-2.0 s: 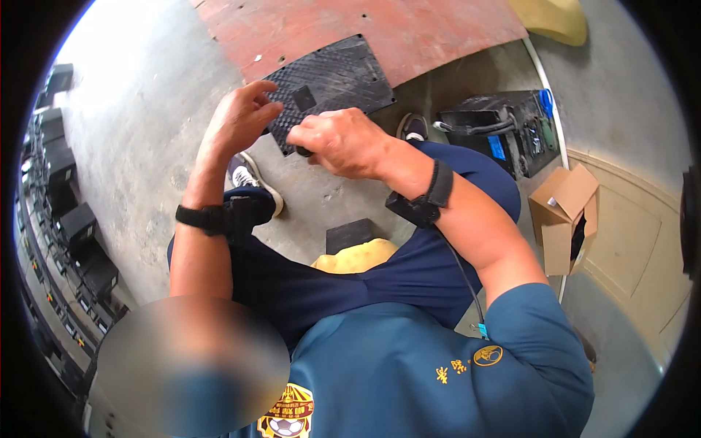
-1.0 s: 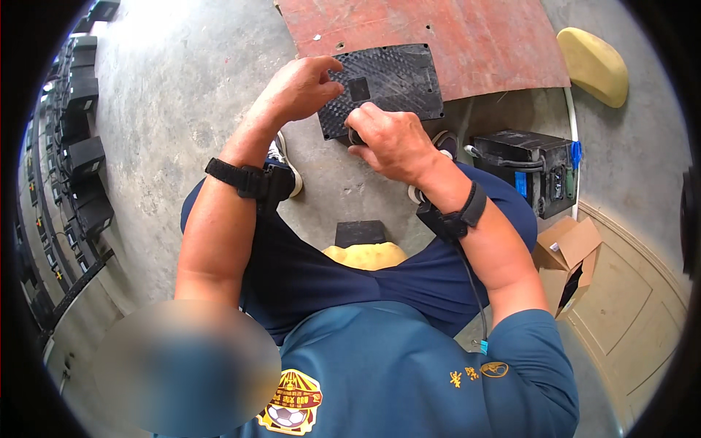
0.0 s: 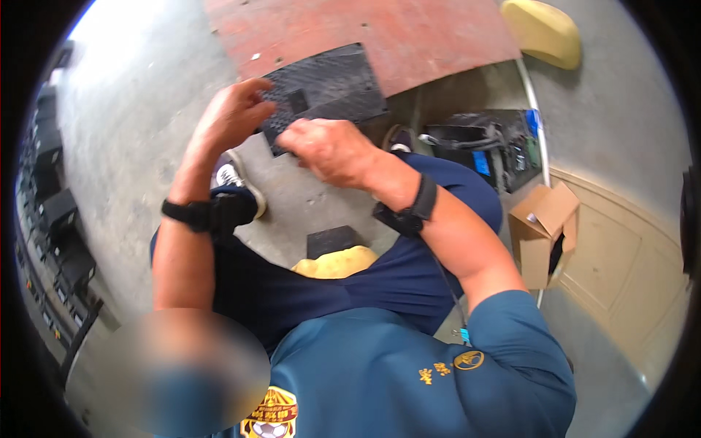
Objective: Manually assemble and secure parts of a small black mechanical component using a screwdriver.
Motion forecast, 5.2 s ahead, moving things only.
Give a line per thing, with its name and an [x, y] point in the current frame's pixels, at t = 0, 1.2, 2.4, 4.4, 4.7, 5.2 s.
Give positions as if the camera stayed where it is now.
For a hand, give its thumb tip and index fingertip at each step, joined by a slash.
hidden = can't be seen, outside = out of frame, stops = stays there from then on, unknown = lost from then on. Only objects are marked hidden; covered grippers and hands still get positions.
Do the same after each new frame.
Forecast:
screwdriver with black and orange handle: hidden [261, 143] [550, 220] [559, 215] [563, 214] [561, 186]
small silver screw: hidden hidden hidden [543, 183] [547, 182] [515, 138]
left hand: [269, 107]/[267, 89] [259, 110]/[263, 90] [302, 199]/[296, 184] [306, 201]/[300, 185] [307, 200]/[301, 185] [313, 196]/[307, 182]
right hand: [301, 157]/[290, 144] [277, 154]/[280, 132] [553, 230]/[559, 223] [560, 227]/[567, 219] [566, 227]/[572, 219] [573, 207]/[581, 189]

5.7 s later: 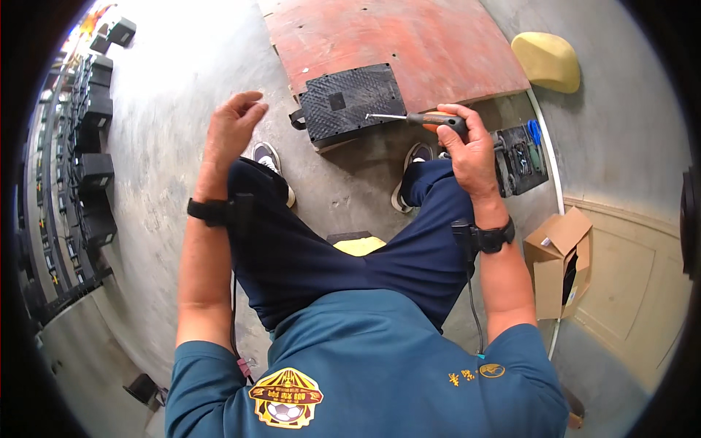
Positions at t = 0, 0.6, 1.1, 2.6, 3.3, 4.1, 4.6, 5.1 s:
screwdriver with black and orange handle: [425, 119] [402, 118] [404, 116] [391, 119] [388, 120] [366, 111] stops
small silver screw: [369, 116] [355, 126] [356, 125] [356, 127] hidden hidden hidden hidden
left hand: [265, 108]/[262, 99] [250, 113]/[247, 109] [251, 113]/[247, 109] [252, 114]/[249, 109] [252, 114]/[249, 110] [252, 114]/[248, 110] [273, 105]/[273, 96] [330, 93]/[329, 86]
right hand: [440, 127]/[443, 109] [414, 121]/[415, 108] [414, 119]/[415, 105] [397, 125]/[398, 108] [394, 126]/[395, 108] [394, 125]/[393, 102] [386, 113]/[369, 87] [378, 124]/[366, 110]

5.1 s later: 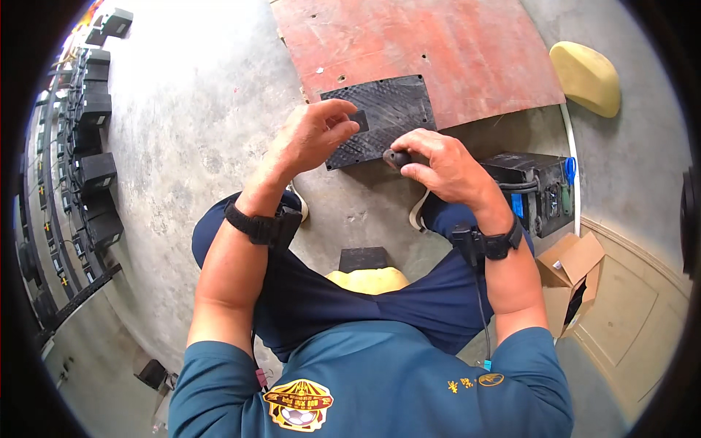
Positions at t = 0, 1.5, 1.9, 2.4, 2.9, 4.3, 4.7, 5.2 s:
left hand: [351, 126]/[350, 114] [363, 143]/[361, 124] [364, 143]/[363, 123] [368, 145]/[367, 125] stops
right hand: [409, 172]/[396, 153] [402, 176]/[398, 152] [400, 175]/[400, 152] [398, 176]/[389, 154] [398, 173]/[388, 150] [392, 174]/[383, 149] [390, 180]/[392, 156] [394, 181]/[393, 159]

